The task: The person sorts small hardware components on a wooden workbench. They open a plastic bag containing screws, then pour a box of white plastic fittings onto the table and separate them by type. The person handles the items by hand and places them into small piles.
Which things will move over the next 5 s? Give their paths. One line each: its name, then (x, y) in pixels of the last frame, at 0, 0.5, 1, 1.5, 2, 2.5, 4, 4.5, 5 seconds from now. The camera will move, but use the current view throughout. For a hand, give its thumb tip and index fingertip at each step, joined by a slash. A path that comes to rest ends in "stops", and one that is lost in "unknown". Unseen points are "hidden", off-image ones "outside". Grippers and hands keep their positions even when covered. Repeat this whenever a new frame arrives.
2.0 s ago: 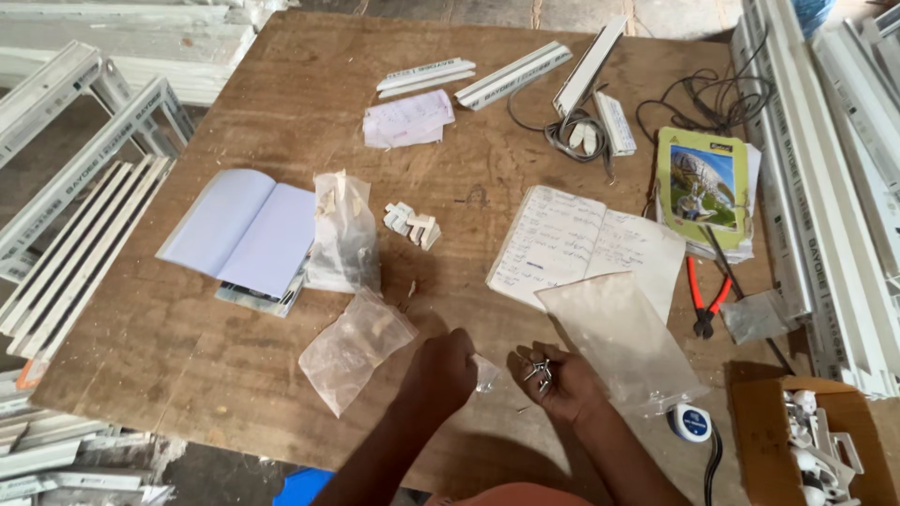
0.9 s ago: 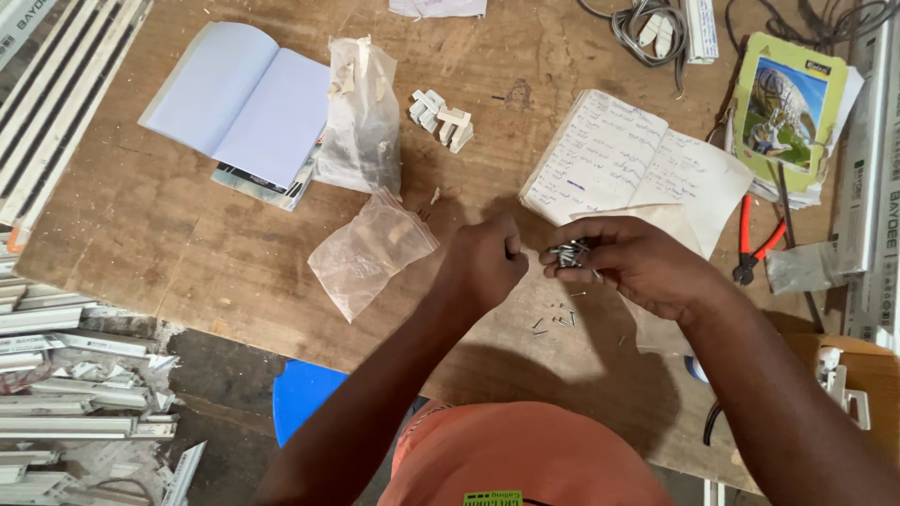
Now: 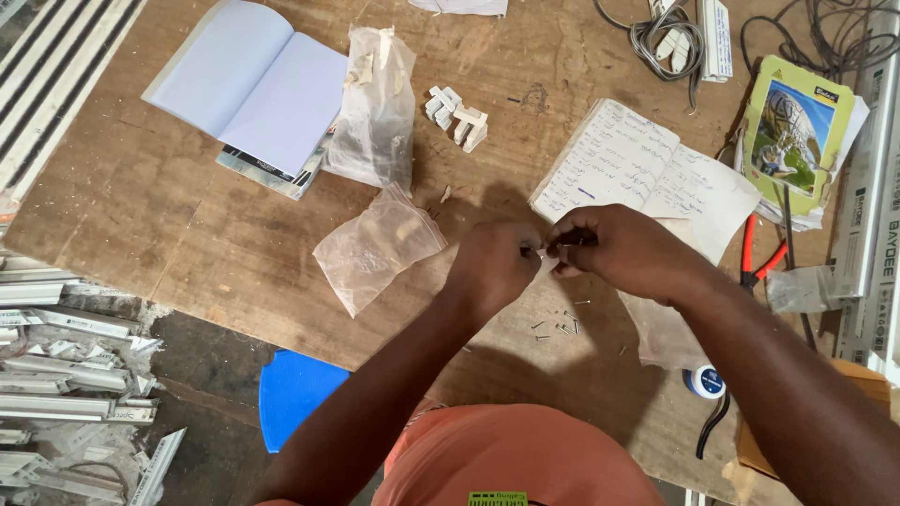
bunch of small metal screws: (555, 253) (568, 254) (620, 227) (700, 344) (700, 344) (700, 344) (763, 337) (863, 368) (756, 375)
narrow clear zip bag of silver screws: (543, 263) (559, 260) (595, 219) (744, 231) (758, 263) (837, 335) (836, 272) (807, 261) (711, 310)
left hand: (529, 250)/(533, 245) (549, 251)/(549, 248) (586, 213)/(598, 213) (735, 222)/(736, 218) (751, 238)/(765, 235) (836, 287)/(859, 270) (832, 230)/(843, 223) (797, 255)/(802, 247) (704, 279)/(713, 268)
right hand: (563, 246)/(554, 250) (577, 240)/(573, 245) (631, 198)/(629, 212) (768, 218)/(753, 222) (810, 247)/(797, 232) (879, 309)/(849, 290) (780, 278)/(756, 273) (855, 254)/(843, 226) (647, 411)/(640, 349)

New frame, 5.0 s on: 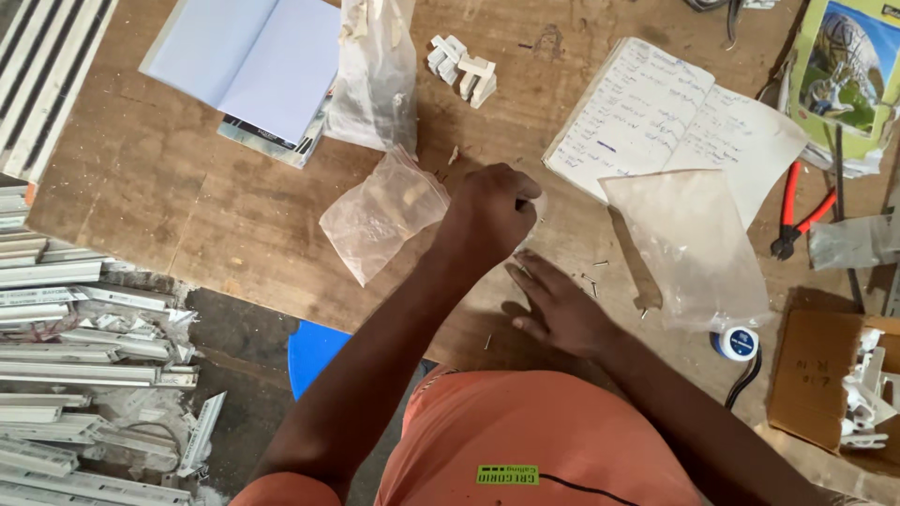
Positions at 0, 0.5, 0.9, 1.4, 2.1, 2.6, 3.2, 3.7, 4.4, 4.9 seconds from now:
bunch of small metal screws: (589, 281) (627, 279) hidden hidden hidden (622, 270) (624, 214) (625, 212) (640, 279) (611, 280)
narrow clear zip bag of silver screws: (532, 225) (564, 214) (554, 229) (573, 227) (588, 248) (595, 234) (611, 222) (606, 218) (609, 216) (591, 215)
left hand: (527, 201)/(532, 191) (557, 191)/(565, 182) (543, 208)/(551, 198) (562, 208)/(570, 200) (580, 227)/(589, 218) (580, 226)/(590, 214) (602, 227)/(606, 213) (603, 227)/(605, 210) (602, 223)/(604, 213) (585, 218)/(594, 203)
right hand: (520, 319)/(514, 268) (557, 291)/(556, 280) (555, 274)/(600, 216) (575, 292)/(560, 272) (596, 229)/(606, 251) (624, 260)/(605, 257) (641, 218)/(631, 204) (649, 211)/(633, 206) (676, 190)/(677, 169) (609, 290)/(602, 251)

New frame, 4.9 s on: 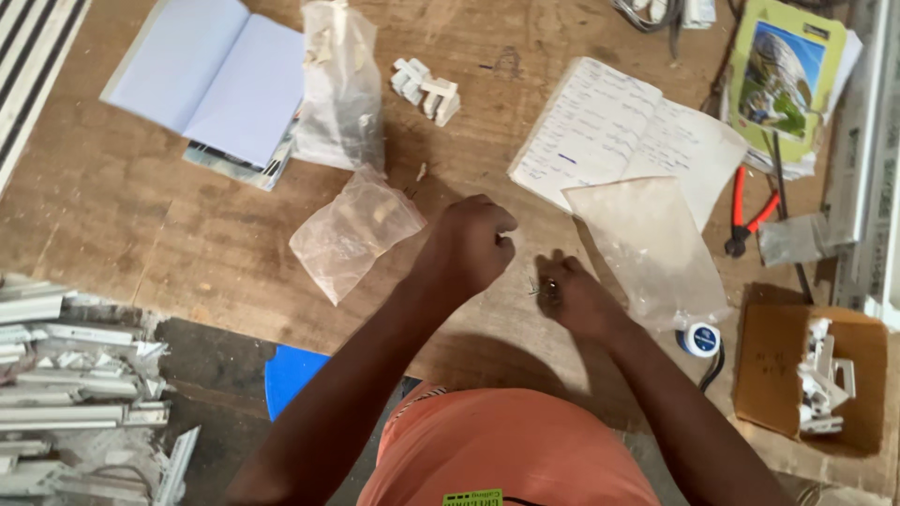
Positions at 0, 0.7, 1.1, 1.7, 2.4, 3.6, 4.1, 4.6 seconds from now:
bunch of small metal screws: (546, 288) (562, 286) (572, 284) hidden hidden (537, 235) (560, 215) (538, 218)
narrow clear zip bag of silver screws: (506, 238) (510, 254) (512, 252) (514, 246) (511, 255) (523, 238) stops
left hand: (501, 240)/(508, 228) (503, 243)/(509, 229) (502, 245)/(507, 232) (502, 246)/(508, 232) (505, 244)/(510, 230) (519, 242)/(523, 238) (518, 240)/(522, 232) (520, 234)/(518, 230)
right hand: (543, 297)/(536, 264) (533, 292)/(534, 285) (576, 285)/(578, 273) (536, 292)/(539, 286) (547, 295)/(561, 297) (552, 235)/(536, 231) (550, 230)/(539, 218) (543, 226)/(533, 213)

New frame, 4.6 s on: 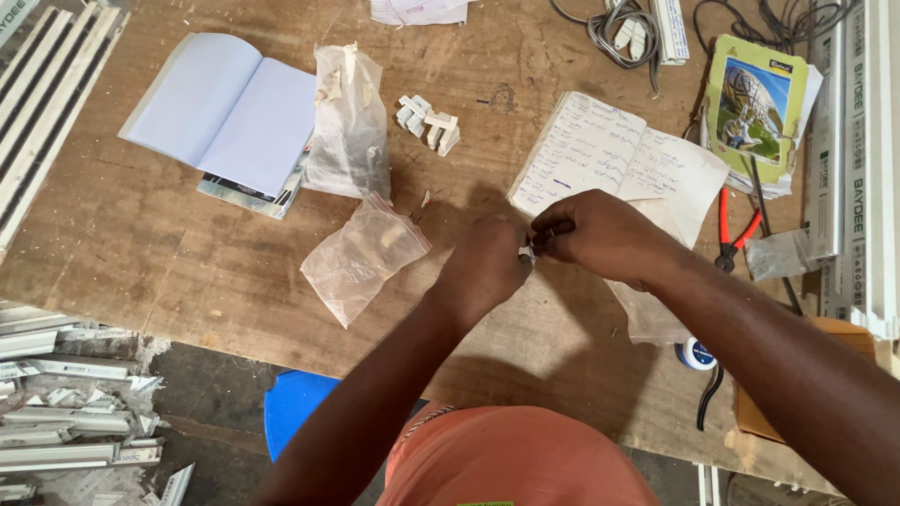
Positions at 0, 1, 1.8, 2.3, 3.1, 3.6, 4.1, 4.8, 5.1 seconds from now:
narrow clear zip bag of silver screws: (526, 254) (517, 260) (516, 258) (526, 263) (491, 271) (467, 258) (461, 243) stops
small cloudy plastic bag of dark screws: (782, 254) (782, 254) (782, 254) (782, 254) (782, 254) (782, 254) (782, 254) (772, 260) (733, 277)
left hand: (523, 254)/(520, 250) (515, 254)/(511, 249) (516, 249)/(513, 239) (532, 254)/(532, 237) (483, 255)/(477, 242) (464, 238)/(456, 220) (378, 244)/(373, 221) (342, 276)/(318, 257) (363, 300)/(343, 283)
right hand: (544, 246)/(534, 234) (533, 242)/(535, 230) (533, 253)/(531, 235) (502, 307)/(516, 277) (619, 365)/(621, 350) (613, 336)/(608, 322) (649, 388)/(647, 372) (735, 267)/(744, 265) (760, 268)/(775, 266)

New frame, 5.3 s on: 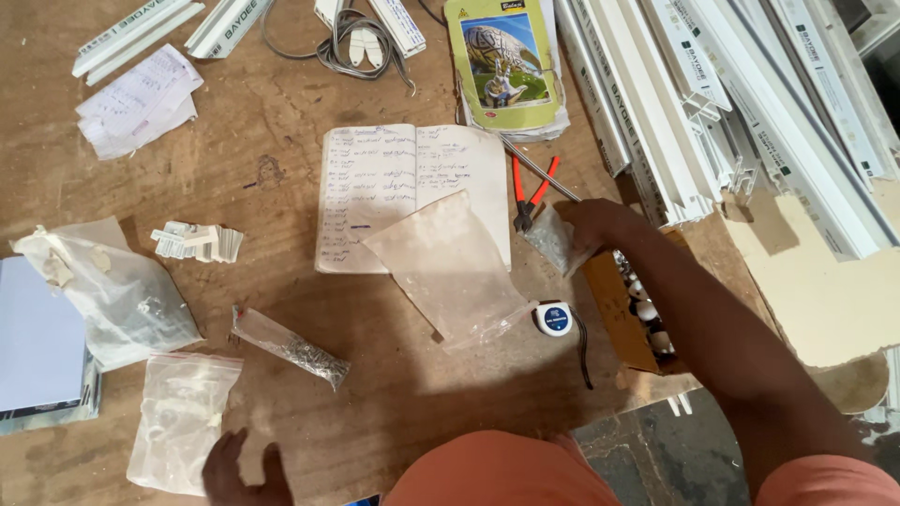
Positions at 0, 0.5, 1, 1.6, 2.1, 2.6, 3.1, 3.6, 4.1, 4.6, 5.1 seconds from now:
small cloudy plastic bag of dark screws: (551, 239) (509, 296) (402, 378) (400, 391) (414, 387) (401, 387) (400, 386) (404, 397) (407, 406) (421, 365) (389, 382)
left hand: (267, 444)/(238, 433) (417, 422)/(415, 400) (404, 401)/(398, 401) (403, 401)/(392, 414) (416, 388)/(419, 393) (392, 397)/(388, 399) (392, 396)/(387, 397) (400, 413)/(400, 411) (397, 423)/(395, 422) (369, 412)/(368, 397) (358, 404)/(365, 384)
right hand: (580, 252)/(560, 209) (496, 302)/(507, 288) (417, 364)/(418, 379) (411, 390)/(414, 391) (421, 385)/(427, 384) (448, 368)/(444, 358) (422, 388)/(405, 365) (392, 436)/(380, 376) (406, 425)/(408, 354) (408, 399)/(413, 364) (445, 375)/(430, 366)

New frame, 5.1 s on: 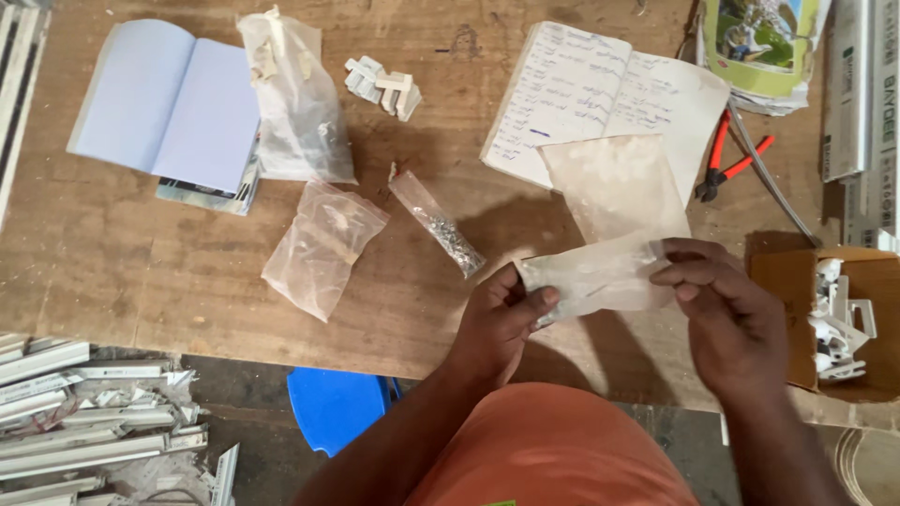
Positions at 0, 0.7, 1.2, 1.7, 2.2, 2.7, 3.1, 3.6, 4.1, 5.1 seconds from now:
small cloudy plastic bag of dark screws: (593, 278) (580, 323) (591, 333) (602, 344) (596, 355) (585, 352) (578, 361) (591, 341) (545, 324) (455, 168)
left hand: (550, 287)/(555, 273) (519, 282)/(562, 269) (530, 291)/(579, 283) (548, 302)/(565, 282) (547, 309)/(562, 291) (546, 311)/(563, 297) (541, 326)/(554, 304) (549, 326)/(555, 304) (536, 335)/(536, 303) (450, 208)/(421, 174)
right hand: (679, 290)/(666, 276) (642, 363)/(654, 337) (647, 348)/(698, 349) (666, 376)/(720, 379) (658, 393)/(700, 406) (635, 384)/(658, 393) (617, 393)/(615, 380) (626, 361)/(614, 337) (562, 325)/(562, 302) (743, 347)/(789, 324)

